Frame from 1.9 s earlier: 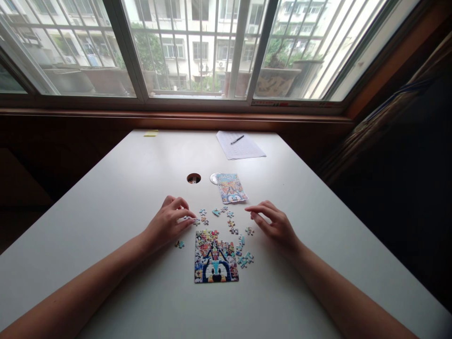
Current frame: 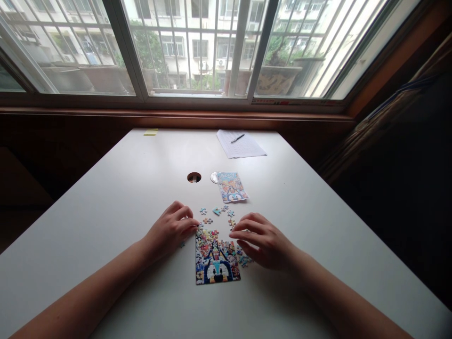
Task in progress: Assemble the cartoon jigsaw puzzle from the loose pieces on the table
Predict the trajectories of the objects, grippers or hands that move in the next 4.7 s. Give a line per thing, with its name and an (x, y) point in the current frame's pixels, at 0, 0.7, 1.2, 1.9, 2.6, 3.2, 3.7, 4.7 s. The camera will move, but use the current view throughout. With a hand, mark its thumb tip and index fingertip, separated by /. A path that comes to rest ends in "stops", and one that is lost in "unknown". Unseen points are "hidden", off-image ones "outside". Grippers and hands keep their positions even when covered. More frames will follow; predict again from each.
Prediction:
left hand: (196, 227)/(200, 225) (198, 229)/(201, 227) (197, 229)/(200, 228) (191, 235)/(204, 233) (183, 223)/(197, 222) (186, 233)/(202, 232) stops
right hand: (241, 242)/(230, 237) (232, 279)/(213, 257) (233, 280)/(213, 256) (232, 279)/(213, 256) (233, 280)/(213, 257) (238, 254)/(225, 242) (249, 227)/(239, 227) (257, 214)/(248, 217)

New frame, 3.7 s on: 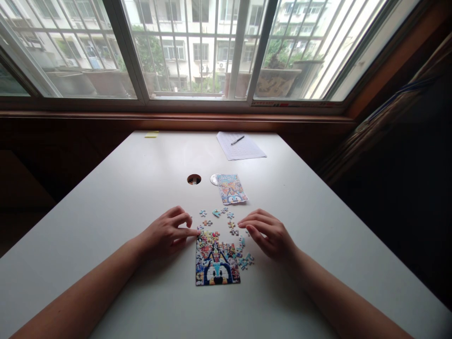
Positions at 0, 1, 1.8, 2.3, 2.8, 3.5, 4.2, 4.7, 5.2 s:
left hand: (186, 236)/(201, 235) (184, 235)/(202, 234) (183, 224)/(198, 222) (180, 213)/(190, 209) (171, 205)/(180, 199) stops
right hand: (249, 229)/(239, 229) (257, 216)/(247, 219) (256, 216)/(248, 221) (256, 217)/(247, 222) (257, 215)/(248, 221) (260, 213)/(251, 220) stops

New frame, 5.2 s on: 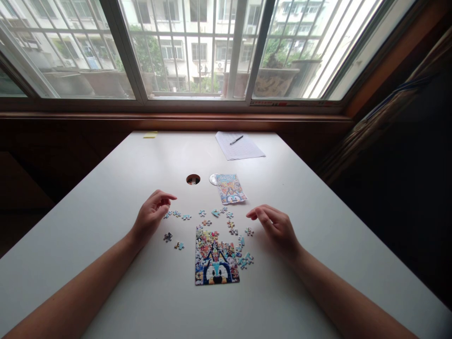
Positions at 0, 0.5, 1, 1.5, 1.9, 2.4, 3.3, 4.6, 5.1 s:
yellowish multicolored jigsaw piece: (249, 232) (249, 232) (249, 232) (249, 232) (250, 231) (248, 229) (243, 223) stops
right hand: (258, 211)/(250, 219) (252, 212)/(247, 217) (249, 214)/(244, 218) (254, 222)/(248, 224) (256, 234)/(248, 227) (250, 233)/(245, 229) (247, 227)/(242, 222) (246, 227)/(245, 226) (245, 227)/(246, 226)

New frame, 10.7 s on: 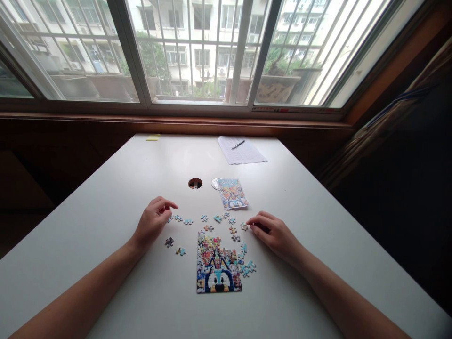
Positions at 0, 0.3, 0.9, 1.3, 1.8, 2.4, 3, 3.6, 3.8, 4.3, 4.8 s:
left hand: (169, 211)/(177, 210) (172, 211)/(178, 211) (185, 225)/(194, 222) (191, 235)/(203, 226) stops

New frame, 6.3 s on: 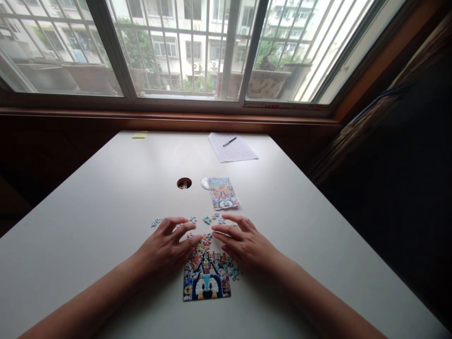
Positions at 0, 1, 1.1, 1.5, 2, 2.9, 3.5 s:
pink and orange jigsaw piece: (206, 238) (207, 243) (207, 243) (210, 245) stops
left hand: (191, 245)/(203, 237) (192, 256)/(206, 248) (192, 256)/(207, 248) (194, 258)/(209, 251) (194, 259)/(208, 251) (193, 261)/(210, 254) (195, 263)/(212, 255)
right hand: (224, 246)/(212, 234) (230, 254)/(217, 250) (229, 254)/(216, 249) (227, 256)/(214, 248) (226, 256)/(213, 249) (222, 247)/(219, 245) (221, 244)/(221, 243)

